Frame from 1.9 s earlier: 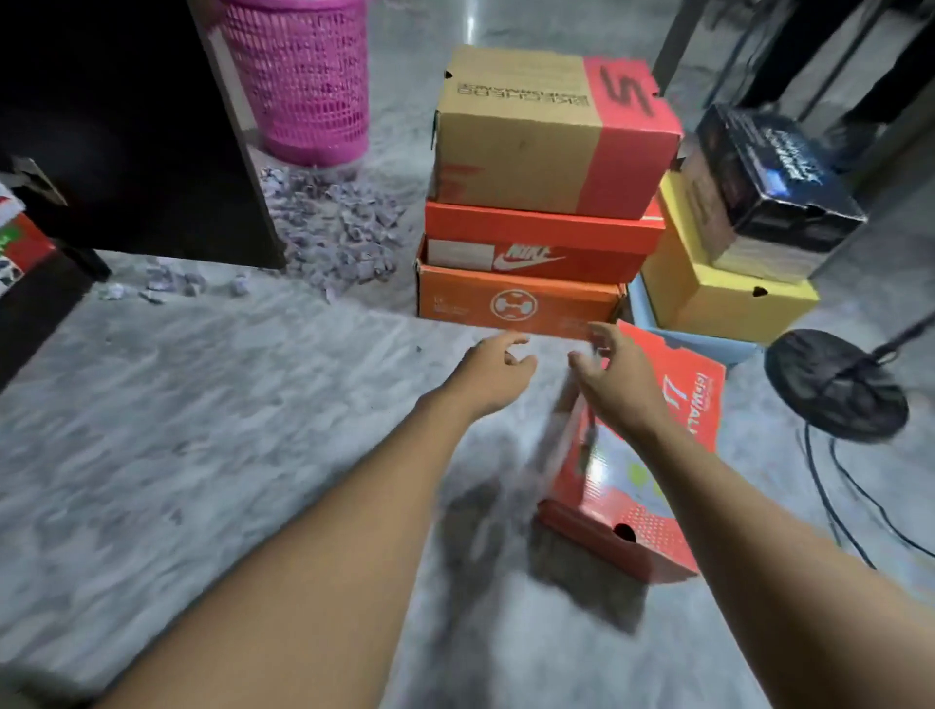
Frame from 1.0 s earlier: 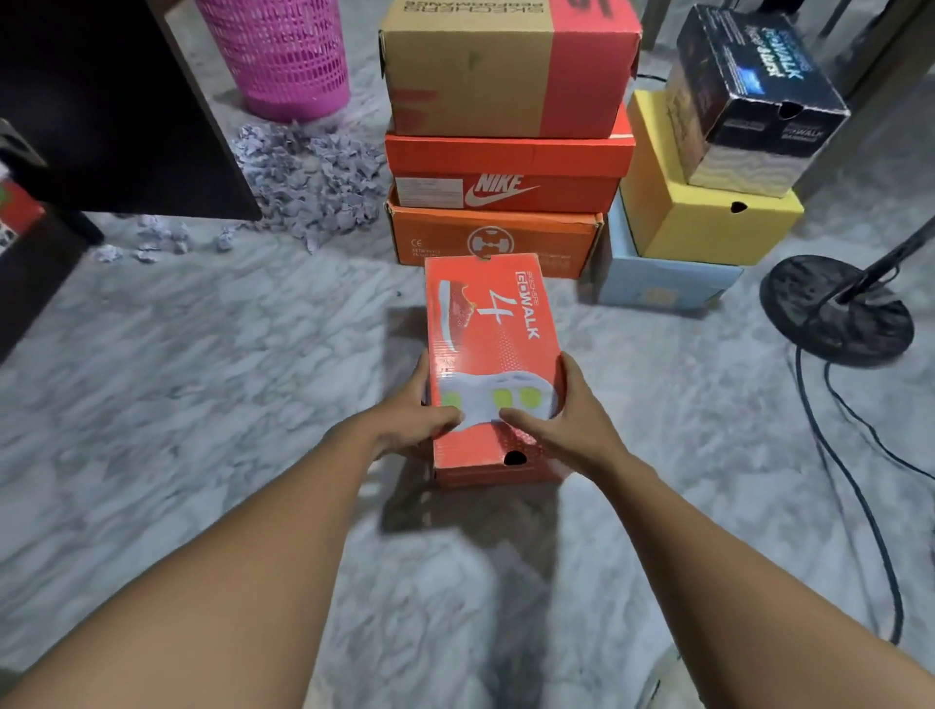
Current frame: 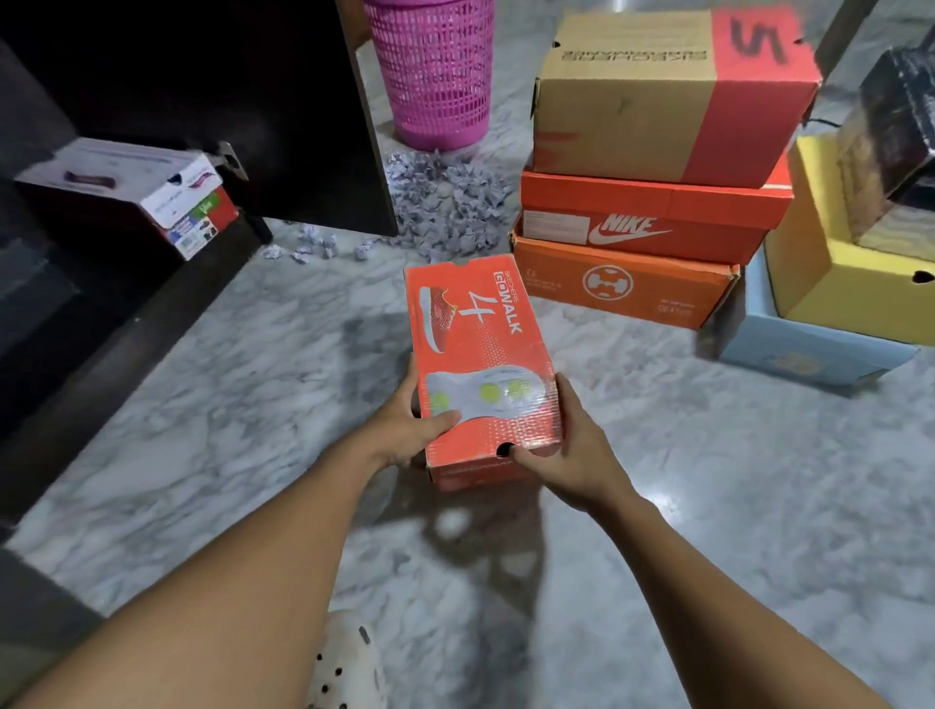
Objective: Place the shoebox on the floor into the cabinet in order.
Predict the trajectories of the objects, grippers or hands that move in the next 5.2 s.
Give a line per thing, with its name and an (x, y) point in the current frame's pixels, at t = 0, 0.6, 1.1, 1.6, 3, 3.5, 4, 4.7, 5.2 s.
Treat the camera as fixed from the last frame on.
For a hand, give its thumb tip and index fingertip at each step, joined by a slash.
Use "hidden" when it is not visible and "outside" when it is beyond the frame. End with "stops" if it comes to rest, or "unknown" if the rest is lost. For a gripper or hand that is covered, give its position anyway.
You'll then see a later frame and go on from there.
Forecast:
red GoWalk 4 shoebox: (482, 365) (227, 220) (54, 61) (95, 85) (34, 56) (84, 80) stops
tan and red Skechers shoebox: (669, 95) (669, 95) (669, 95) (669, 95) (669, 95) (669, 95) (669, 95) (669, 95) (645, 133)
red Nike shoebox: (650, 216) (650, 216) (650, 216) (650, 216) (650, 216) (650, 216) (650, 216) (650, 216) (621, 267)
orange Dr. Osha shoebox: (621, 282) (621, 282) (621, 282) (621, 282) (621, 282) (621, 282) (621, 282) (612, 276) (596, 324)
left hand: (459, 410)/(426, 345) (219, 239)/(186, 204) (69, 90)/(55, 99) (123, 126)/(68, 127) (114, 135)/(60, 121) (380, 162)/(384, 161) (538, 238)/(520, 227) (555, 240)/(507, 231) (526, 290)/(490, 285)
right hand: (505, 445)/(531, 374) (296, 248)/(325, 189) (129, 66)/(157, 42) (184, 114)/(187, 81) (144, 111)/(162, 109) (408, 165)/(415, 156) (628, 272)/(652, 262) (678, 264)/(730, 262) (663, 314)/(733, 315)

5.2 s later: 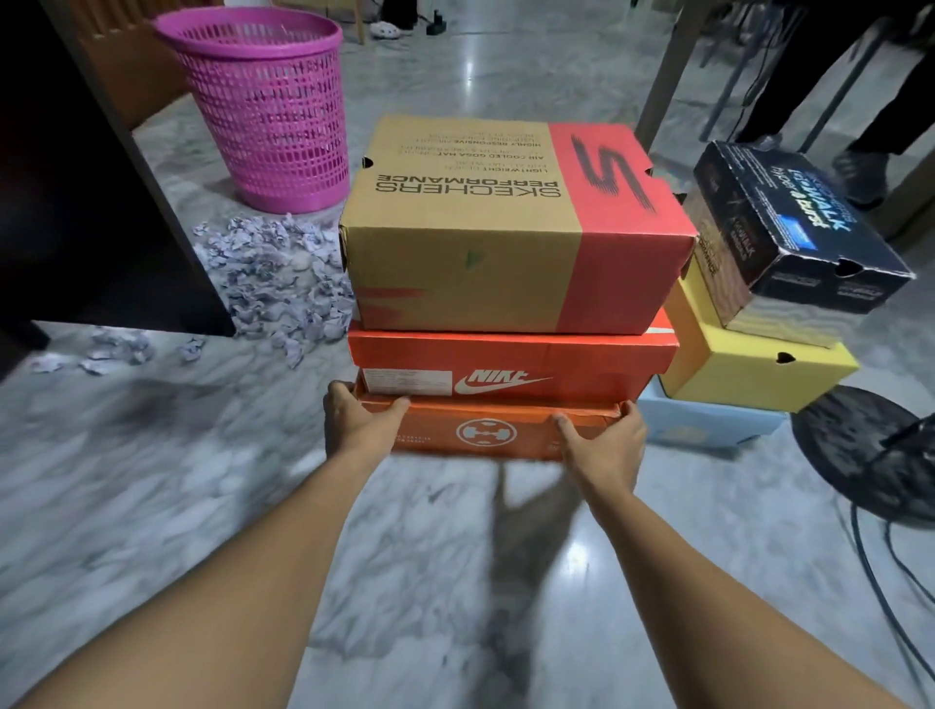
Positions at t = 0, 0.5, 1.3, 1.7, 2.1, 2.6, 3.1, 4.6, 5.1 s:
tan and red Skechers shoebox: (514, 227) (484, 302) (486, 298) (463, 238) outside hidden hidden hidden hidden
red Nike shoebox: (508, 365) (481, 460) (494, 439) stops
orange Dr. Osha shoebox: (489, 428) (461, 534) (507, 540) stops
left hand: (404, 395)/(359, 391) (370, 503)/(310, 495) (329, 280)/(288, 241) (289, 259)/(201, 214) unknown
right hand: (559, 409)/(625, 400) (559, 509)/(625, 486) (625, 291)/(645, 265) (589, 252)/(599, 220) (369, 49)/(373, 17) unknown

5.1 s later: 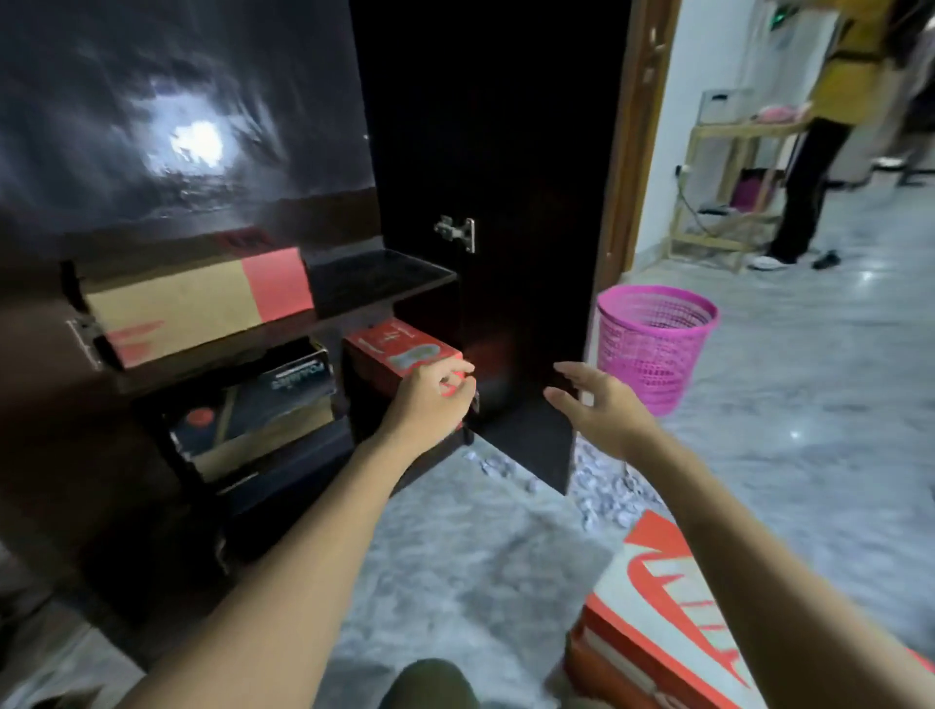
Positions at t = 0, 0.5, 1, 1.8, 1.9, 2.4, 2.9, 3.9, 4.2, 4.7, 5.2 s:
red Nike shoebox: (687, 621) (687, 621) outside outside outside (786, 672) (599, 421) (266, 205) (212, 223) (178, 219) (175, 224)
left hand: (470, 380)/(476, 373) (667, 548)/(651, 516) (646, 626)/(610, 575) (663, 648)/(628, 579) (663, 648)/(634, 581) (615, 559)/(584, 506) (495, 408)/(450, 370) (151, 180)/(91, 181) (173, 216)/(99, 197) (183, 222)/(102, 185) (201, 196)/(159, 170)
right hand: (546, 392)/(553, 366) (700, 572)/(707, 543) outside/(861, 707) outside outside (796, 666)/(863, 624) (674, 451)/(712, 402) (348, 181)/(372, 159) (307, 209)/(321, 192) (289, 233)/(308, 199) (277, 206)/(285, 201)

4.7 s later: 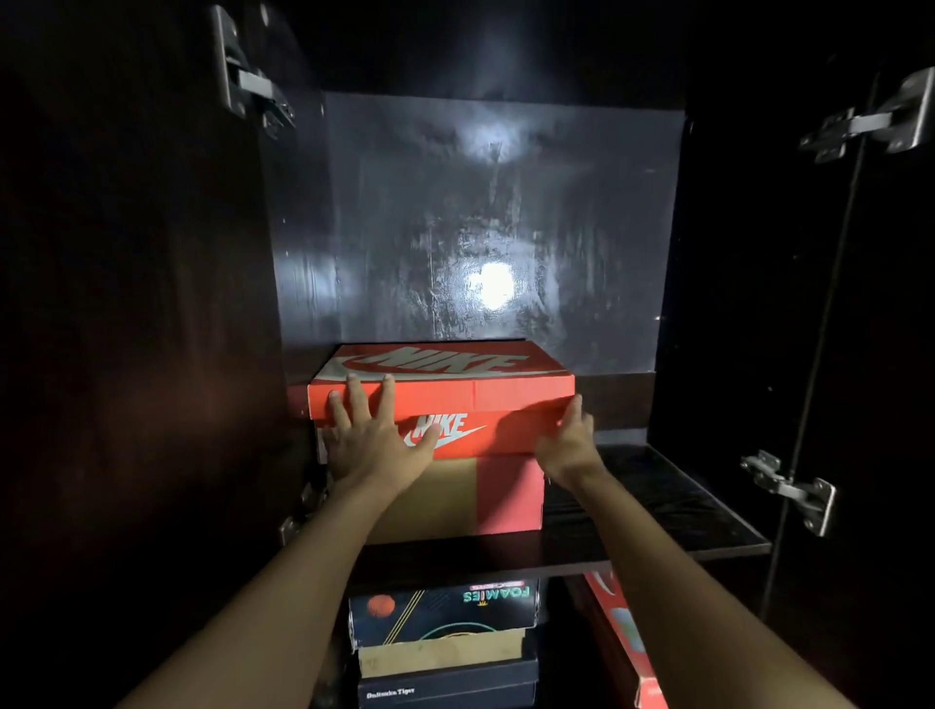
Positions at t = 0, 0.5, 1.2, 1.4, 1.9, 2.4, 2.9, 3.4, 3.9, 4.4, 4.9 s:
red Nike shoebox: (441, 398) (439, 427) stops
left hand: (438, 421)/(386, 372) (462, 411)/(435, 370) outside outside unknown
right hand: (544, 447)/(578, 403) (541, 431)/(552, 418) outside outside unknown

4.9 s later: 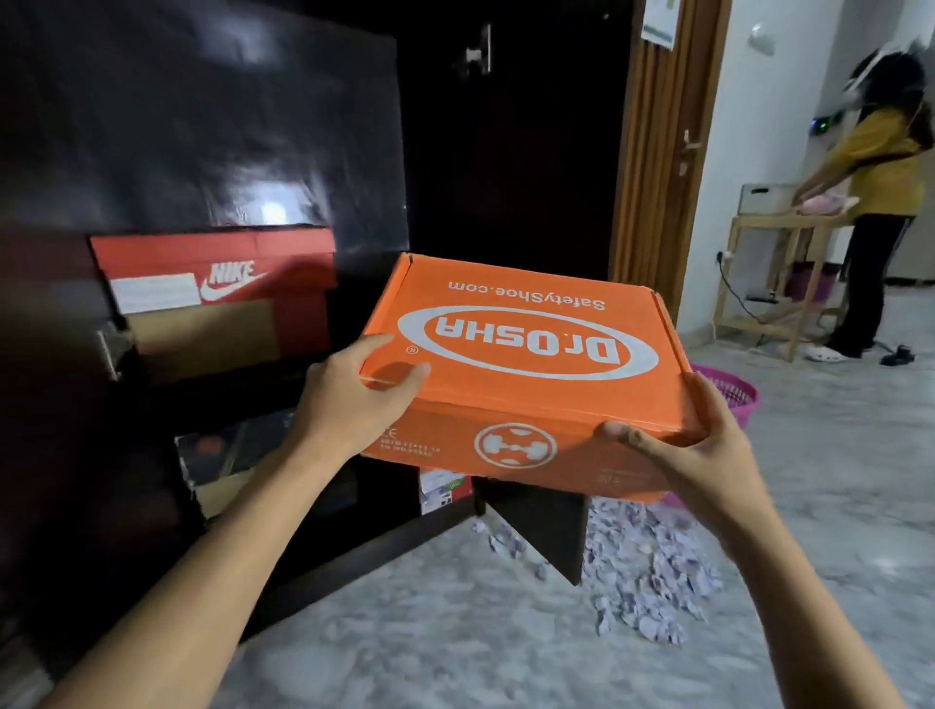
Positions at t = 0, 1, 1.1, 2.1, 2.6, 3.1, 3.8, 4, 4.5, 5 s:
orange Dr. Osha shoebox: (526, 373) (298, 129) (278, 137) (227, 183) (212, 190) stops
left hand: (426, 360)/(394, 329) (186, 76)/(135, 55) (164, 78)/(110, 59) (193, 190)/(159, 142) (278, 228)/(267, 214) (433, 348)/(437, 342) outside outside outside outside
right hand: (614, 432)/(682, 363) (371, 124)/(426, 115) (348, 125)/(399, 122) (292, 191)/(336, 163) (339, 230)/(360, 217) (476, 357)/(497, 338) outside outside outside outside

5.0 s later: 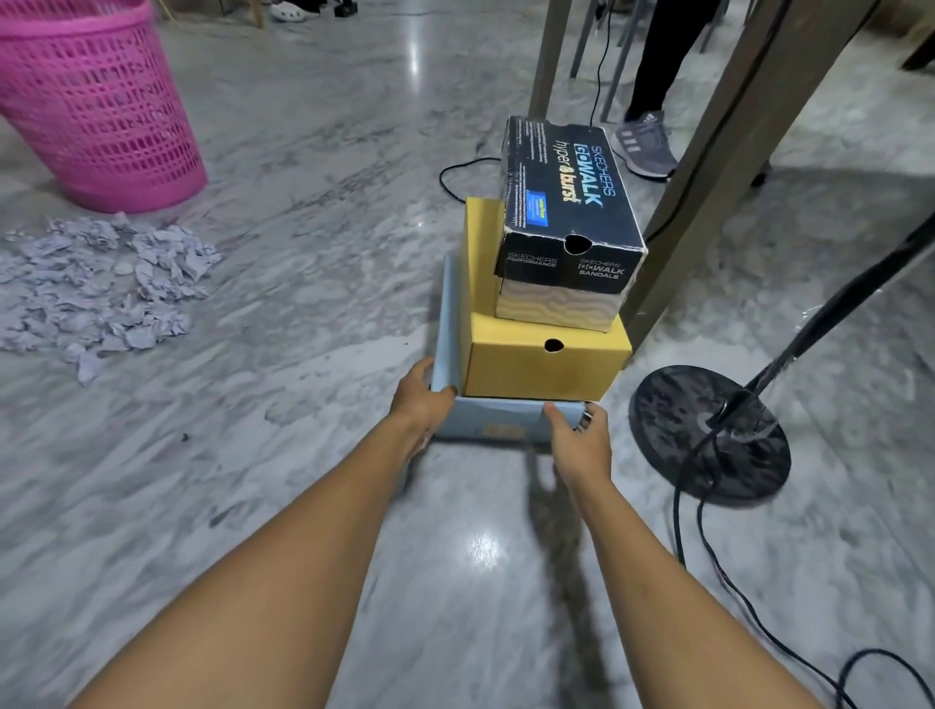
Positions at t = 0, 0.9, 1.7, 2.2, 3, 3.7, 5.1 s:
black GoWalk Hyper Burst shoebox: (567, 219) (183, 296) outside outside hidden hidden hidden
yellow shoebox: (541, 336) (239, 455) outside outside outside hidden hidden
light blue shoebox: (504, 412) (219, 577) (69, 663) (69, 663) (69, 663) hidden hidden
left hand: (451, 384)/(427, 356) (158, 568)/(113, 519) outside outside unknown
right hand: (552, 403)/(576, 402) (296, 514)/(333, 486) (182, 398)/(245, 346) outside/(3, 329) unknown

